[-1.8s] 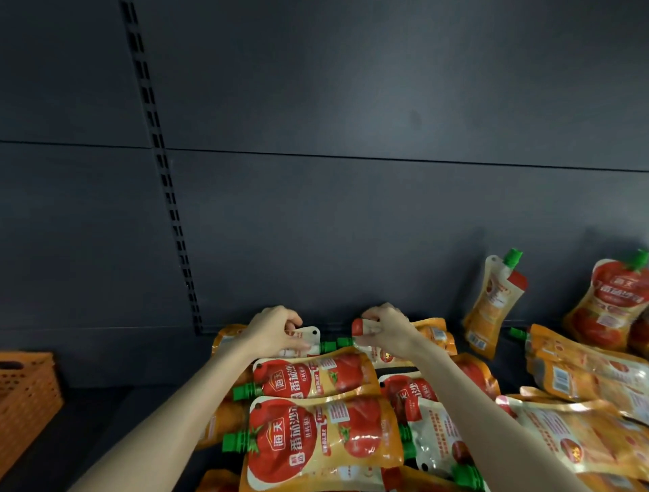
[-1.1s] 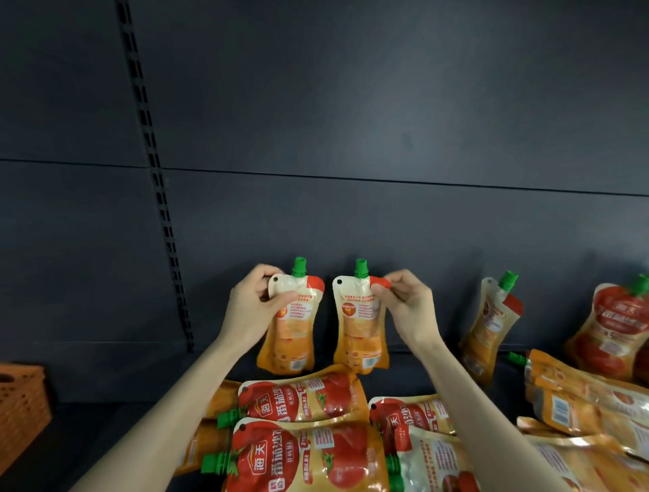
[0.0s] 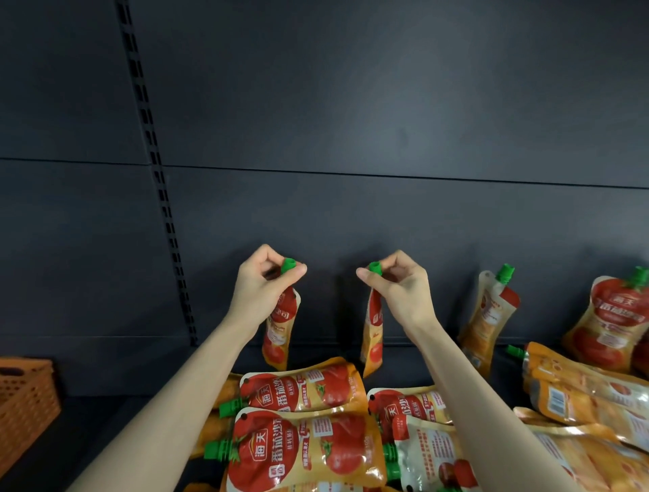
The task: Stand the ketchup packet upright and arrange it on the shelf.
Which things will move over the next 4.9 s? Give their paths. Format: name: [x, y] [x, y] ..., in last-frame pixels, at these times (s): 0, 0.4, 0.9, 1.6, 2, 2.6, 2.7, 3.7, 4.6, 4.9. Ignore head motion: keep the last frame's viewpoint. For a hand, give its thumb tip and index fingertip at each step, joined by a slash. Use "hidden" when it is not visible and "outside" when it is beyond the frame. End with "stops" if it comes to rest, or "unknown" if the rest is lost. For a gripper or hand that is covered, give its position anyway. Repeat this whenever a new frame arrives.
ketchup pouch with green cap: [373, 327] [362, 317] [355, 316] [357, 318] [371, 305] stops
ketchup pouch with green cap: [302, 448] [302, 448] [302, 448] [302, 448] [302, 448] [304, 434] [308, 419] [369, 378] [415, 331] [413, 331]
ketchup pouch with green cap: [301, 391] [301, 391] [301, 391] [301, 391] [301, 391] [301, 391] [301, 392] [298, 415] [353, 343] [346, 340]
left hand: [303, 267]/[288, 270] [309, 270]/[291, 269] [302, 313]/[291, 289] [292, 329]/[262, 304] [292, 416]/[275, 392] [289, 445]/[261, 392] [279, 427]/[247, 379] [280, 388]/[274, 370] [365, 305]/[350, 277] [357, 343]/[334, 305]
right hand: [359, 270]/[375, 275] [355, 261]/[371, 268] [345, 317]/[352, 296] [360, 325]/[381, 304] [351, 402]/[351, 384] [318, 468]/[322, 407] [318, 454]/[327, 396] [379, 407]/[391, 384] [410, 344]/[423, 320] [412, 343]/[423, 317]

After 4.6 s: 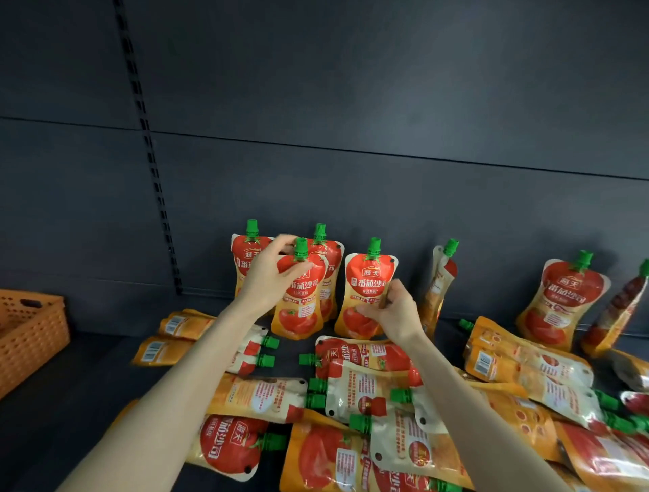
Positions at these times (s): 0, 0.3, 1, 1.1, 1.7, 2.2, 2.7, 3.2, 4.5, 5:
ketchup pouch with green cap: [201, 327] [201, 327] [201, 327] [201, 327] [201, 327] [240, 337] [232, 326] [210, 298] [198, 307] [205, 308]
ketchup pouch with green cap: [188, 353] [188, 353] [188, 353] [188, 353] [188, 353] [226, 365] [217, 352] [228, 321] [253, 309] [263, 310]
left hand: [313, 261]/[304, 238] [306, 296]/[292, 264] [298, 299]/[278, 277] [291, 309]/[277, 285] [205, 333]/[205, 319] [195, 346]/[216, 312] [186, 319]/[198, 315] [159, 286]/[170, 300] [189, 322]/[179, 295] [199, 323]/[190, 297]
right hand: [357, 303]/[374, 285] [358, 302]/[375, 283] [363, 308]/[382, 290] [368, 311]/[384, 293] [248, 349]/[257, 340] [219, 370]/[243, 337] [200, 337]/[229, 320] [207, 267]/[235, 273] [230, 301]/[254, 274] [249, 301]/[272, 274]

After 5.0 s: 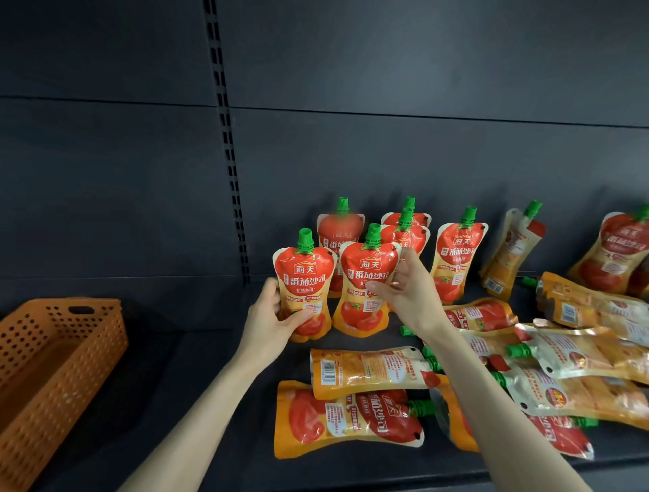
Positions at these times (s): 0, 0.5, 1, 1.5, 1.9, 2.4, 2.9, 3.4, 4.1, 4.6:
ketchup pouch with green cap: [364, 288] [366, 288] [358, 272] stops
ketchup pouch with green cap: [532, 428] [532, 428] [532, 428] [532, 428] [546, 456] [530, 474] [501, 414] [516, 397] [573, 377] [594, 312]
ketchup pouch with green cap: [347, 420] [347, 420] [347, 420] [347, 420] [347, 420] [347, 420] [347, 420] [361, 441] [488, 378] [520, 317]
left hand: [315, 308]/[298, 283] [315, 312]/[293, 283] [392, 374]/[389, 361] [497, 420]/[452, 376] [546, 471]/[483, 423] [508, 468]/[488, 416] [473, 442]/[426, 409] [406, 448]/[362, 393] [523, 353]/[489, 312] [548, 291]/[525, 268]
right hand: [366, 280]/[381, 251] [371, 281]/[387, 253] [438, 324]/[435, 319] [534, 436]/[514, 411] [538, 435]/[515, 404] [544, 458]/[523, 381] [504, 388]/[503, 365] [520, 360]/[514, 341] [585, 333]/[563, 321] [595, 269]/[581, 264]

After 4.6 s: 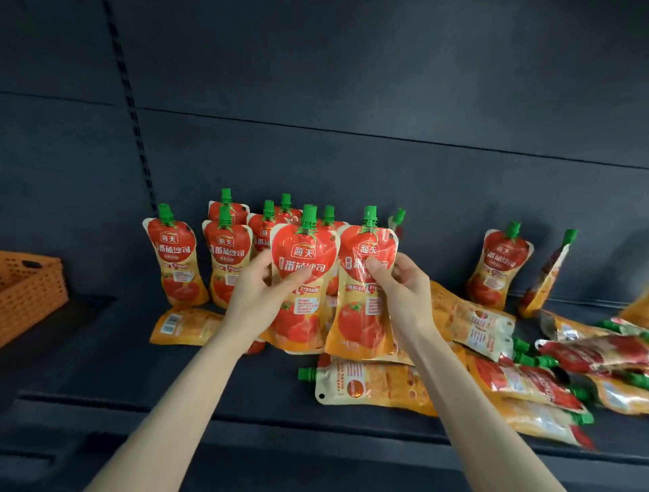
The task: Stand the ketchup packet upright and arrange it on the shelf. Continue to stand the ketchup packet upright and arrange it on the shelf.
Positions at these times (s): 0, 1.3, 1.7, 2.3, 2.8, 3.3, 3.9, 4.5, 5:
ketchup pouch with green cap: [364, 292] [240, 283] [230, 281] [239, 286] [242, 286] [231, 283] stops
ketchup pouch with green cap: [301, 289] [156, 271] [168, 278] [177, 282] [181, 281] [171, 284] [171, 284] hidden hidden
ketchup pouch with green cap: [396, 225] [396, 225] [396, 225] [396, 225] [396, 225] [396, 225] [396, 225] [405, 250] [407, 253]
left hand: [310, 266]/[302, 247] [150, 255]/[148, 236] [161, 268]/[162, 248] [165, 289]/[163, 262] [158, 291]/[143, 262] [232, 320]/[235, 312] [419, 282]/[413, 270] [418, 224]/[402, 220] [409, 236]/[400, 234]
right hand: [369, 256]/[367, 252] [227, 255]/[237, 245] [216, 259]/[222, 246] [208, 281]/[230, 258] [217, 283]/[244, 259] [309, 306]/[305, 302] [501, 301]/[491, 299] [502, 242]/[517, 227] [488, 243]/[495, 239]

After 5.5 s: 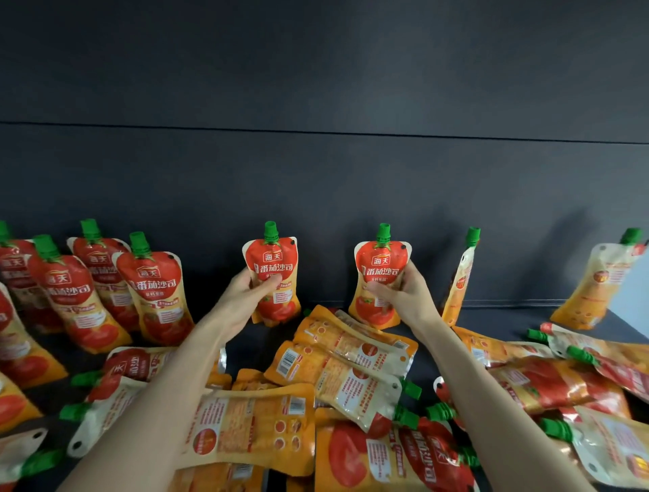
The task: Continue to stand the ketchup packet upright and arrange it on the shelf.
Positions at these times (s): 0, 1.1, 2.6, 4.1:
ketchup pouch with green cap: [379, 282] [391, 276] stops
ketchup pouch with green cap: [353, 346] [358, 350] [371, 318] [305, 317]
ketchup pouch with green cap: [380, 335] [376, 334] [396, 291] [343, 318]
left hand: [282, 276]/[280, 263] [356, 339]/[352, 307] [361, 327]/[347, 313] [302, 289]/[309, 277]
right hand: [366, 284]/[381, 259] [378, 341]/[386, 320] [434, 313]/[423, 300] [347, 298]/[338, 277]

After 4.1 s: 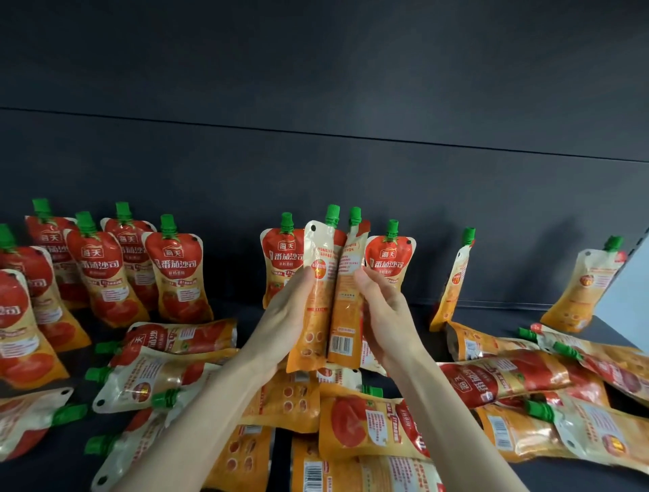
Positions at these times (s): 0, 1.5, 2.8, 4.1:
ketchup pouch with green cap: [315, 294] [271, 287] [270, 276] hidden
ketchup pouch with green cap: [453, 284] [453, 284] [453, 284] [509, 273]
left hand: [316, 264]/[318, 262] [290, 279]/[267, 257] [293, 293]/[285, 276] [511, 230]/[500, 227]
right hand: [355, 274]/[346, 260] [333, 282]/[360, 267] [389, 291]/[391, 285] [606, 241]/[601, 227]

